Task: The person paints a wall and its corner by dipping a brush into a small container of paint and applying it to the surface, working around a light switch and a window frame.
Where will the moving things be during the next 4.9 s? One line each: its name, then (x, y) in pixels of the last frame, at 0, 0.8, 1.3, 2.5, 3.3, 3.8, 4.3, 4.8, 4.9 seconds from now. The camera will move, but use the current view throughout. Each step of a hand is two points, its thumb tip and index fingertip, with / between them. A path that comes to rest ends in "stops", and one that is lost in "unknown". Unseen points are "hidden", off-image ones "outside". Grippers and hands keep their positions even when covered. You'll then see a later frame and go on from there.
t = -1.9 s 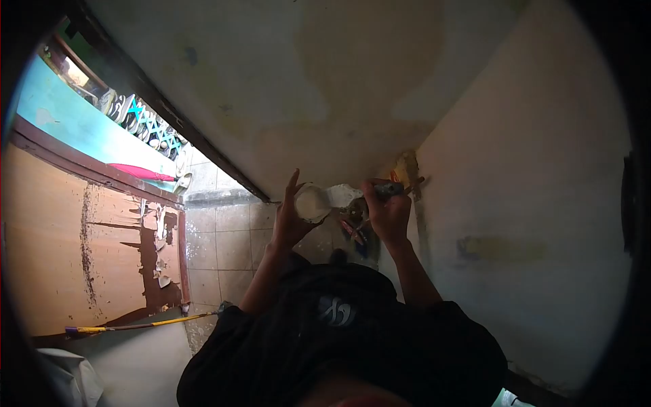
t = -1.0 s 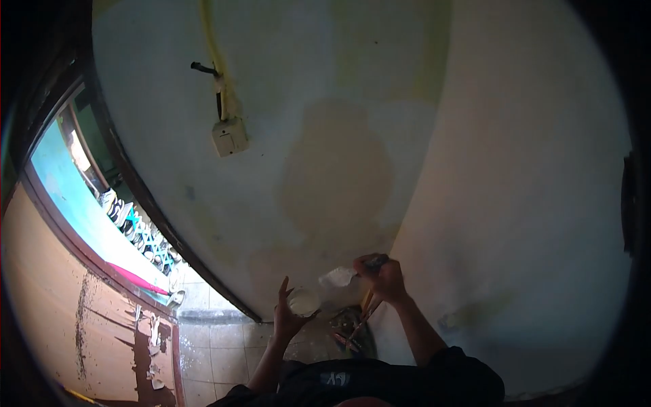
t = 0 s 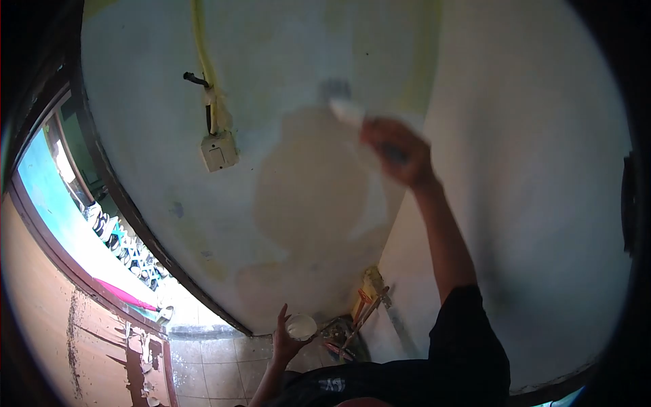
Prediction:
paintbrush with gray handle: (363, 124) (418, 12) (409, 97) hidden (437, 34) (433, 106) (442, 32) (439, 88) (433, 129)
right hand: (368, 141)/(366, 130) (395, 1)/outside (416, 99)/(418, 95) outside (437, 25)/(438, 24) (430, 113)/(429, 109) (445, 25)/(443, 25) (436, 95)/(437, 91) (431, 138)/(433, 133)

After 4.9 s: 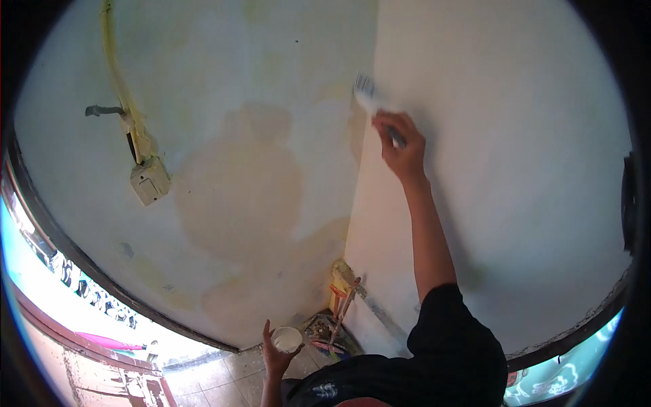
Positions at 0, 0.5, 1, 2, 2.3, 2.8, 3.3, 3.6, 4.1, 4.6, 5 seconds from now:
small plastic paint cup: (286, 340) (289, 340) (287, 341) (291, 342) (291, 342) (290, 348) (294, 346) (294, 345) (290, 344) (268, 374) (253, 396)
paintbrush with gray handle: (378, 112) (363, 135) (345, 160) (352, 168) (410, 10) (339, 183) (409, 12) (347, 169) (314, 315) (275, 349) (251, 384)
left hand: (304, 345)/(266, 319) (305, 344)/(268, 319) (305, 345)/(267, 319) (308, 347)/(269, 321) (309, 347)/(269, 322) (309, 352)/(269, 326) (312, 349)/(272, 325) (311, 349)/(273, 324) (304, 349)/(262, 326) (284, 372)/(236, 362) (264, 390)/(216, 386)
right hand: (378, 121)/(379, 116) outside (351, 163)/(350, 158) (357, 172)/(354, 169) outside (342, 192)/(339, 187) (392, 7)/(393, 6) (350, 180)/(349, 174) (322, 300)/(323, 299) (271, 342)/(272, 339) (243, 385)/(243, 382)

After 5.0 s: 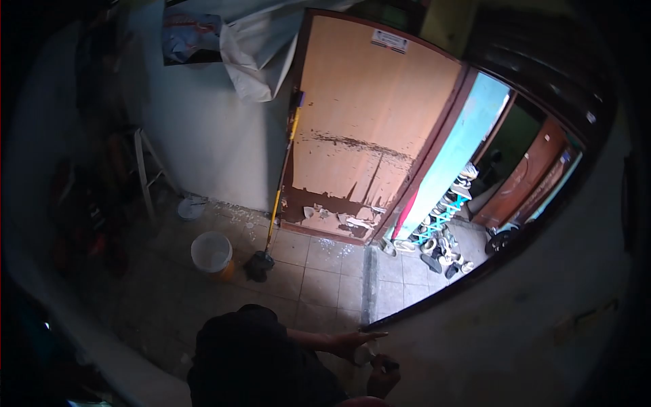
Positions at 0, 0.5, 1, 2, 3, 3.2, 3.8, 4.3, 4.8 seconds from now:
small plastic paint cup: (362, 354) (345, 311) (311, 288) (383, 328) outside outside outside outside (398, 389)
paintbrush with gray handle: (374, 360) (356, 311) (321, 287) (391, 340) outside outside outside hidden hidden
left hand: (361, 365)/(388, 330) (340, 325)/(358, 283) (312, 300)/(319, 258) (375, 346)/(408, 310) outside outside outside outside (382, 398)/(423, 384)
right hand: (378, 354)/(379, 354) (355, 304)/(356, 306) (316, 279)/(317, 282) (394, 338)/(398, 339) outside outside outside unknown

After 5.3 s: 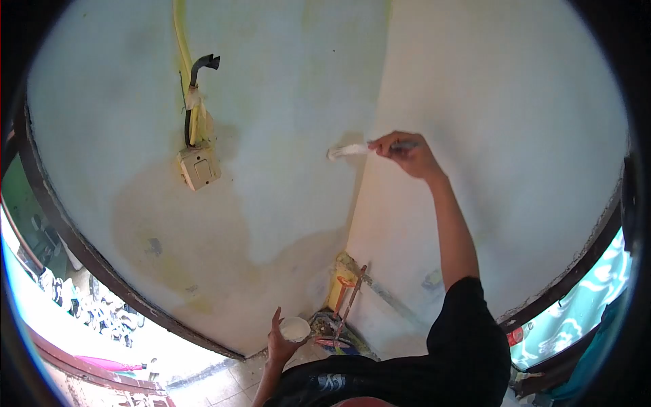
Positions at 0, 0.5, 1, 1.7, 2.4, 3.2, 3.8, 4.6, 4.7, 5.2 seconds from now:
small plastic paint cup: (294, 330) (289, 335) (287, 334) (279, 341) (288, 324) (292, 318) (293, 314) (307, 306) (308, 307) (328, 290)
paintbrush with gray handle: (370, 148) (414, 4) (347, 148) outside outside (388, 4) (389, 14) outside outside (388, 191)
left hand: (310, 336)/(277, 305) (306, 340)/(272, 312) (302, 340)/(269, 310) (298, 346)/(260, 320) (306, 329)/(270, 301) (309, 322)/(275, 296) (311, 319)/(278, 294) (321, 311)/(294, 284) (323, 311)/(291, 283) (342, 297)/(313, 264)
right hand: (381, 149)/(384, 149) outside (359, 149)/(362, 150) outside outside (395, 7)/(404, 7) (396, 19)/(402, 23) outside (393, 3)/(398, 7) (393, 198)/(397, 200)

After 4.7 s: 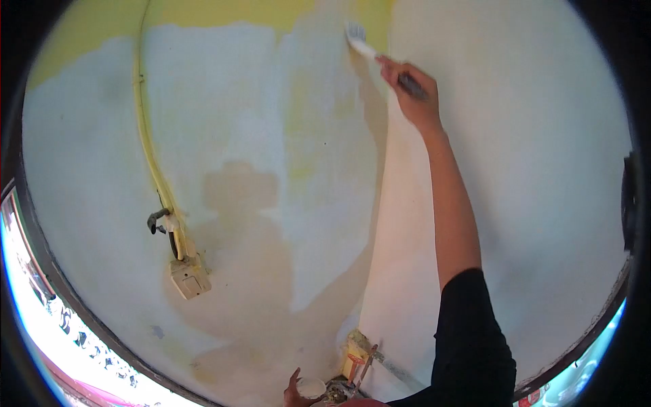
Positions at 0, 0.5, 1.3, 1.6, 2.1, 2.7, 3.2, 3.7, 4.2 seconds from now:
small plastic paint cup: (310, 389) (330, 375) outside outside outside hidden hidden (545, 406) outside
paintbrush with gray handle: (384, 62) (389, 289) outside outside outside hidden hidden hidden hidden
left hand: (325, 392)/(294, 366) (344, 381)/(316, 351) outside/(392, 395) outside outside unknown
right hand: (384, 74)/(391, 79) (395, 296)/(399, 298) outside outside outside unknown

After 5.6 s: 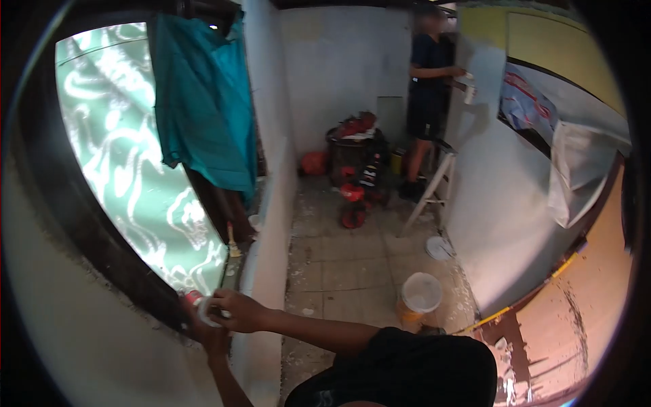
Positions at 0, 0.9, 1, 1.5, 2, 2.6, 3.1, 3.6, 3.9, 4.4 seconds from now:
small plastic paint cup: (210, 311) (291, 346) (292, 347) (303, 348) (312, 326) (330, 337) (339, 355) (327, 391) outside outside
paintbrush with gray handle: (218, 311) (295, 343) (296, 343) (309, 333) (324, 299) (341, 302) (334, 331) (318, 358) (287, 385) outside
left hand: (228, 309)/(185, 292) (310, 350)/(272, 325) (310, 350)/(272, 325) (319, 351)/(282, 329) (326, 326)/(285, 312) (341, 331)/(297, 335) (348, 346)/(305, 362) (335, 375)/outside (312, 401)/outside outside
right hand: (213, 316)/(212, 309) (288, 346)/(288, 340) (290, 345)/(290, 339) (303, 330)/(305, 326) (321, 293)/(321, 291) (338, 297)/(335, 296) (323, 323)/(323, 326) (306, 350)/(304, 354) (272, 371)/(269, 373) outside/(123, 402)

